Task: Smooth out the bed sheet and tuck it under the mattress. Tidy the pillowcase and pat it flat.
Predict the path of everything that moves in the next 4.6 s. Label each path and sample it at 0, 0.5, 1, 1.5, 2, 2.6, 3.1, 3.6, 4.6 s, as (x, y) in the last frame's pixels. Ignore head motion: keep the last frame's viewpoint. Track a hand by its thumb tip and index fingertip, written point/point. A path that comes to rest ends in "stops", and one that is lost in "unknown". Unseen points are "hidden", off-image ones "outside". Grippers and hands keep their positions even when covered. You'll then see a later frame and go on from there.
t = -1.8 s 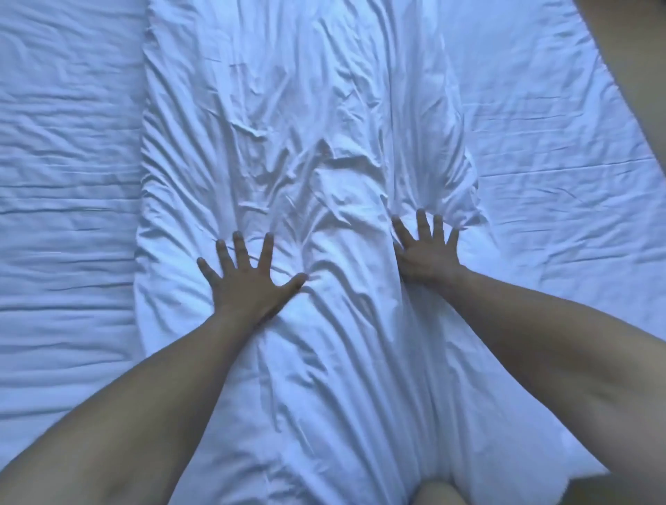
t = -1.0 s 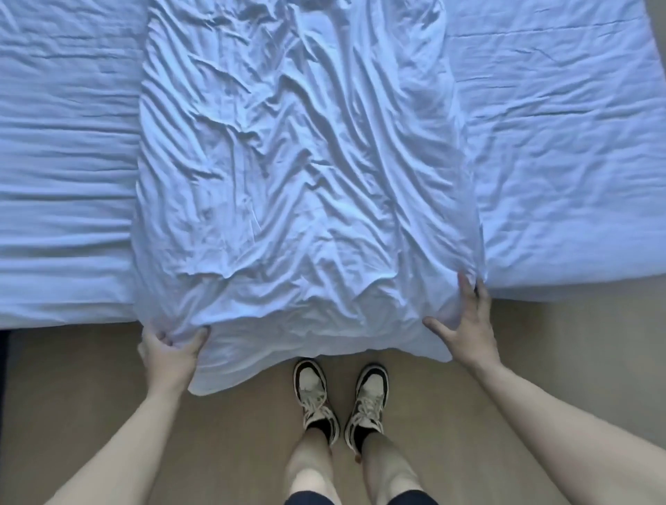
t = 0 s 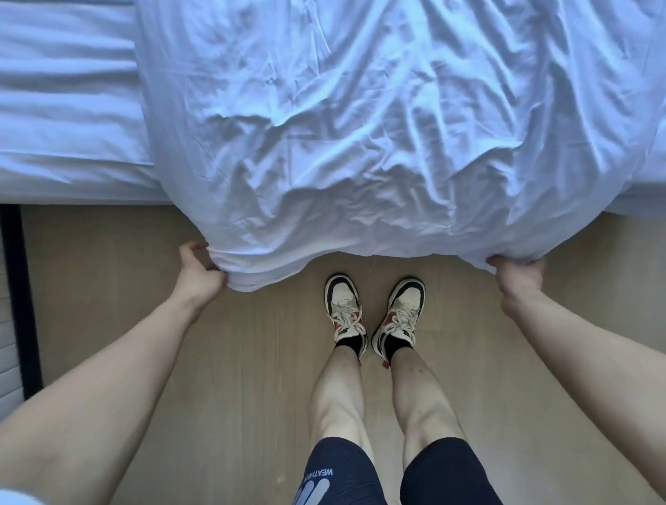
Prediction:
white duvet: (385, 94) (364, 125) (366, 127) (363, 161) (371, 175) (431, 89) (441, 74) (431, 23) hidden
left hand: (225, 268)/(210, 253) (228, 295)/(241, 285) (321, 293)/(315, 283) (336, 222)/(335, 206) (310, 285)/(318, 263) (144, 292)/(185, 273) (167, 324)/(184, 311) (176, 365)/(196, 352) outside
right hand: (485, 257)/(512, 252) (475, 258)/(490, 248) (419, 243)/(418, 247) (431, 209)/(412, 202) (472, 281)/(434, 262) (657, 344)/(587, 309) outside/(615, 293) outside/(638, 337) outside

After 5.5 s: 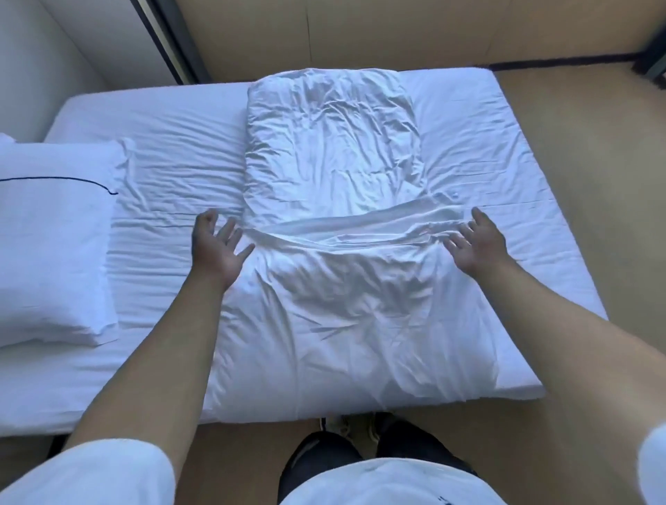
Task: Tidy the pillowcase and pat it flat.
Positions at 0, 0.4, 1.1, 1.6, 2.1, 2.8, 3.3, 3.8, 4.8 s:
white duvet: (343, 239) (348, 224) (338, 235) (340, 242) (344, 217) (345, 231) stops
left hand: (221, 213)/(227, 209) (298, 283)/(289, 275) (315, 249)/(301, 255) (316, 250)/(300, 261) (322, 215)/(303, 209) (315, 214)/(301, 200) (288, 229)/(271, 222) (281, 330)/(259, 314) (299, 266)/(281, 250)
right hand: (467, 218)/(459, 209) (394, 272)/(391, 260) (361, 251)/(370, 252) (354, 252)/(369, 253) (359, 219)/(370, 214) (373, 215)/(377, 207) (404, 223)/(412, 213) (415, 314)/(420, 296) (344, 252)/(353, 235)

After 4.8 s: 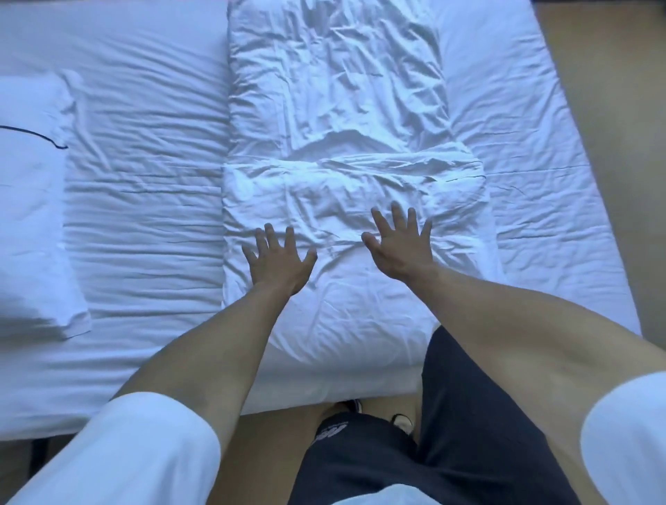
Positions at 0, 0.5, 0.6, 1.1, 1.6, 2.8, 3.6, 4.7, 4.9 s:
white duvet: (349, 193) (349, 193) (349, 193) (349, 193) (349, 193) (347, 92) (350, 187) (428, 265) (386, 268)
left hand: (312, 250)/(287, 228) (311, 145)/(285, 127) (312, 107)/(286, 88) (330, 24)/(311, 1) (333, 20)/outside (334, 37)/(327, 43) (313, 179)/(316, 169) (326, 271)/(344, 253) (342, 395)/(358, 374)
right hand: (369, 234)/(377, 210) (374, 144)/(387, 123) (370, 107)/(382, 86) (363, 27)/(370, 8) (341, 10)/outside (348, 36)/(362, 45) (373, 175)/(396, 164) (507, 254)/(553, 230) (457, 362)/(455, 343)

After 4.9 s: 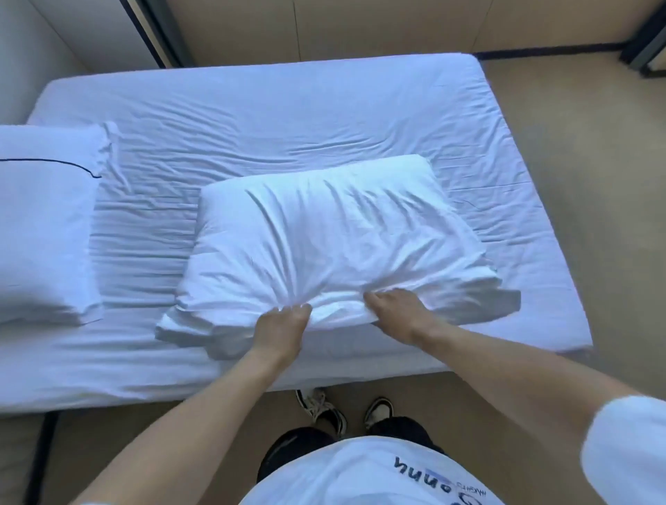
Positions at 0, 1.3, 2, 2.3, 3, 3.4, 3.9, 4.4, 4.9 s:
left hand: (282, 340)/(296, 325) (271, 293)/(255, 263) (264, 318)/(236, 303) (296, 272)/(271, 258) (303, 235)/(290, 215) (305, 238)/(291, 218) (313, 309)/(295, 281) (291, 361)/(266, 332) (265, 424)/(245, 384)
right hand: (378, 319)/(377, 305) (366, 270)/(371, 245) (369, 297)/(373, 272) (361, 268)/(362, 254) (378, 222)/(380, 204) (379, 228)/(382, 208) (397, 287)/(402, 264) (407, 370)/(425, 346) (299, 395)/(308, 361)

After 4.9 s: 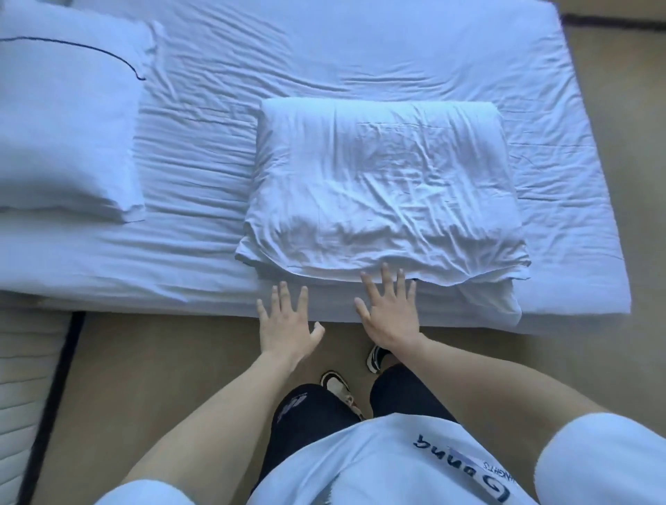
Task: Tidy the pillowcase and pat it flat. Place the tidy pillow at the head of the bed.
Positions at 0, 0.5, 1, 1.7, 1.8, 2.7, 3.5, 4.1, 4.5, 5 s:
white pillow with dark stripe: (65, 115) (65, 115) (65, 115) (65, 115) (65, 115) (101, 132) (95, 129) (248, 83) (276, 87) (276, 86)
left hand: (321, 321)/(302, 283) (195, 285)/(163, 258) (93, 226)/(67, 220) outside outside (36, 107)/(22, 119) outside outside (189, 79)/(187, 66) (206, 120)/(203, 115)
right hand: (358, 298)/(367, 270) (233, 243)/(237, 212) (147, 200)/(161, 180) (40, 144)/(71, 136) (43, 130)/(76, 122) (99, 106)/(125, 110) (74, 45)/(75, 61) (221, 28)/(226, 42) (235, 85)/(245, 90) (262, 153)/(290, 158)

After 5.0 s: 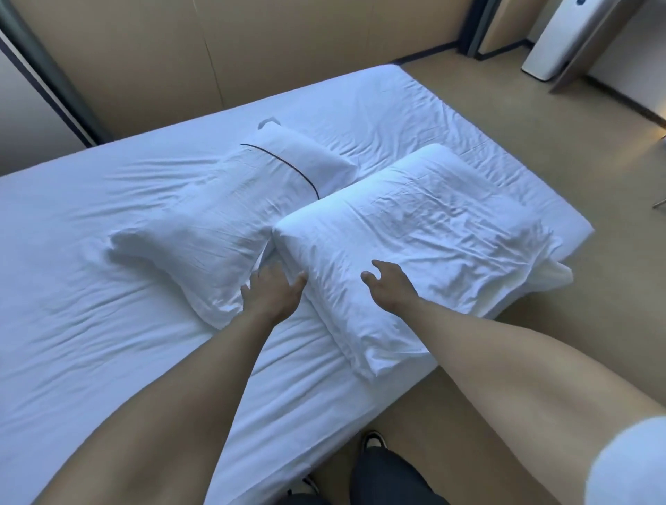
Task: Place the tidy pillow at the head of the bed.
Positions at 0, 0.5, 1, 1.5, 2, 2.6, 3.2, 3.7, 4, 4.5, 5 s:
white duvet: (416, 250) (416, 250) (416, 250) (416, 250) (405, 259) (391, 265) (399, 263) (418, 255) (375, 298) (222, 361) (80, 359)
left hand: (304, 272)/(277, 270) (412, 280)/(369, 275) (445, 270)/(411, 280) (479, 249)/(484, 302) (431, 277)/(458, 317) (424, 283)/(447, 313) (432, 294)/(449, 302) (458, 302)/(476, 301) (372, 372)/(385, 393) (8, 476)/outside outside
right hand: (365, 271)/(375, 261) (459, 253)/(460, 241) (464, 243)/(456, 227) (462, 212)/(438, 202) (396, 200)/(380, 181) (367, 204)/(359, 190) (375, 189)/(381, 191) (403, 154)/(411, 166) (391, 168)/(393, 184) (279, 227)/(291, 249) (150, 229)/(162, 260)

